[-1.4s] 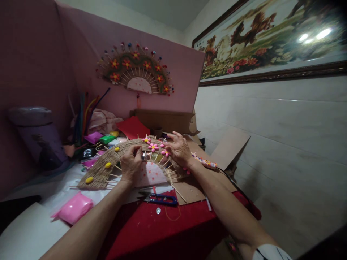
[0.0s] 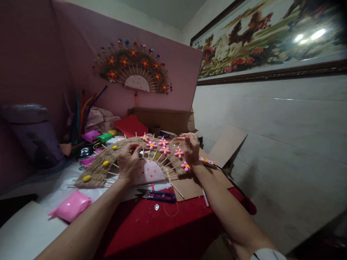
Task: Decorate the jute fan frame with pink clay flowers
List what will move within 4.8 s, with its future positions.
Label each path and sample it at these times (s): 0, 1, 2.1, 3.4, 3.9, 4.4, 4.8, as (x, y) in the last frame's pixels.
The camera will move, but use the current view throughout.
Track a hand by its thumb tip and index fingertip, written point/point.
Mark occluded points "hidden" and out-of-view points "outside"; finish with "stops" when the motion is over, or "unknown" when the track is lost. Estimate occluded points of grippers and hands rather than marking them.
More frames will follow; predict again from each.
right hand: (188, 137)/(178, 139) (188, 137)/(178, 139) (197, 132)/(181, 139) (193, 133)/(178, 142) stops

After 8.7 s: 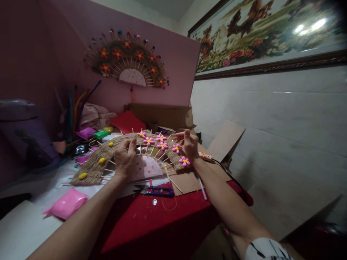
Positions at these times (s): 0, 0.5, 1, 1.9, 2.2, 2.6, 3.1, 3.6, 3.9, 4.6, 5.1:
right hand: (187, 130)/(174, 136) (187, 130)/(174, 136) (187, 129)/(174, 136) (186, 130)/(174, 136) (186, 130)/(174, 136) (186, 130)/(173, 137) (186, 130)/(173, 136) (179, 137)/(163, 137) (175, 138)/(161, 141) (174, 139)/(162, 140) (177, 137)/(165, 137)

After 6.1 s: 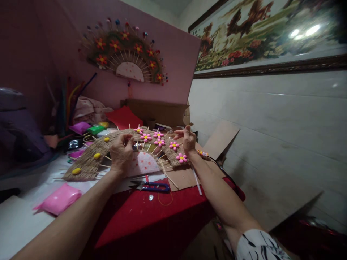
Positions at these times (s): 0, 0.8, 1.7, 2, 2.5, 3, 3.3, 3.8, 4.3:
right hand: (190, 125)/(175, 133) (187, 126)/(173, 134) (185, 127)/(172, 134) (185, 126)/(171, 135) (184, 125)/(171, 134) (183, 125)/(170, 134) (180, 126)/(169, 135) (169, 143)/(172, 144) (172, 137)/(173, 141)

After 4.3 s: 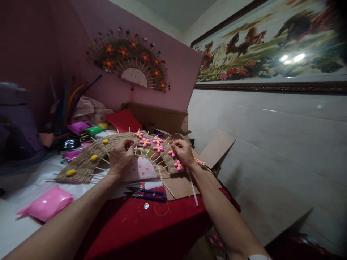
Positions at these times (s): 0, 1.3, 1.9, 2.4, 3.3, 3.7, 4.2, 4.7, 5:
left hand: (135, 143)/(135, 144) (151, 150)/(154, 149) (147, 142)/(149, 147) (149, 142)/(150, 149) (157, 152)/(158, 156) (155, 148)/(151, 153) (155, 147)/(150, 153) (156, 152)/(158, 153) (159, 151)/(158, 159)
right hand: (171, 144)/(172, 148) (172, 140)/(170, 143) (174, 149)/(172, 151) (175, 147)/(173, 148) (159, 150)/(156, 152) (175, 151)/(174, 152) (176, 149)/(177, 151) (170, 147)/(169, 148) (161, 153)/(155, 150)

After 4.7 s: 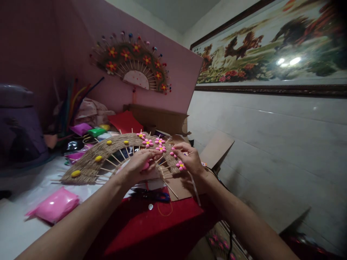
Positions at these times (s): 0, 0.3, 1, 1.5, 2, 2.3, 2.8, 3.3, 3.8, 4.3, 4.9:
yellow clay flower center: (175, 153) (175, 153) (175, 153) (175, 153) hidden hidden hidden (175, 152) (179, 147) (164, 162) hidden
left hand: (160, 153)/(161, 154) (163, 153)/(162, 160) (154, 147)/(157, 150) (153, 146)/(153, 152) (157, 147)/(162, 157) (161, 154)/(160, 162) (159, 153)/(157, 158) (154, 150)/(153, 152) (155, 149)/(152, 152) (164, 157)/(164, 155) (163, 155)/(159, 155)
right hand: (173, 149)/(172, 150) (165, 154)/(159, 151) (175, 154)/(178, 157) (181, 149)/(182, 154) (165, 155)/(164, 157) (163, 156)/(158, 153) (173, 145)/(169, 144) (171, 153)/(170, 154) (178, 142)/(178, 145) (160, 156)/(163, 155) (160, 158)/(160, 152)

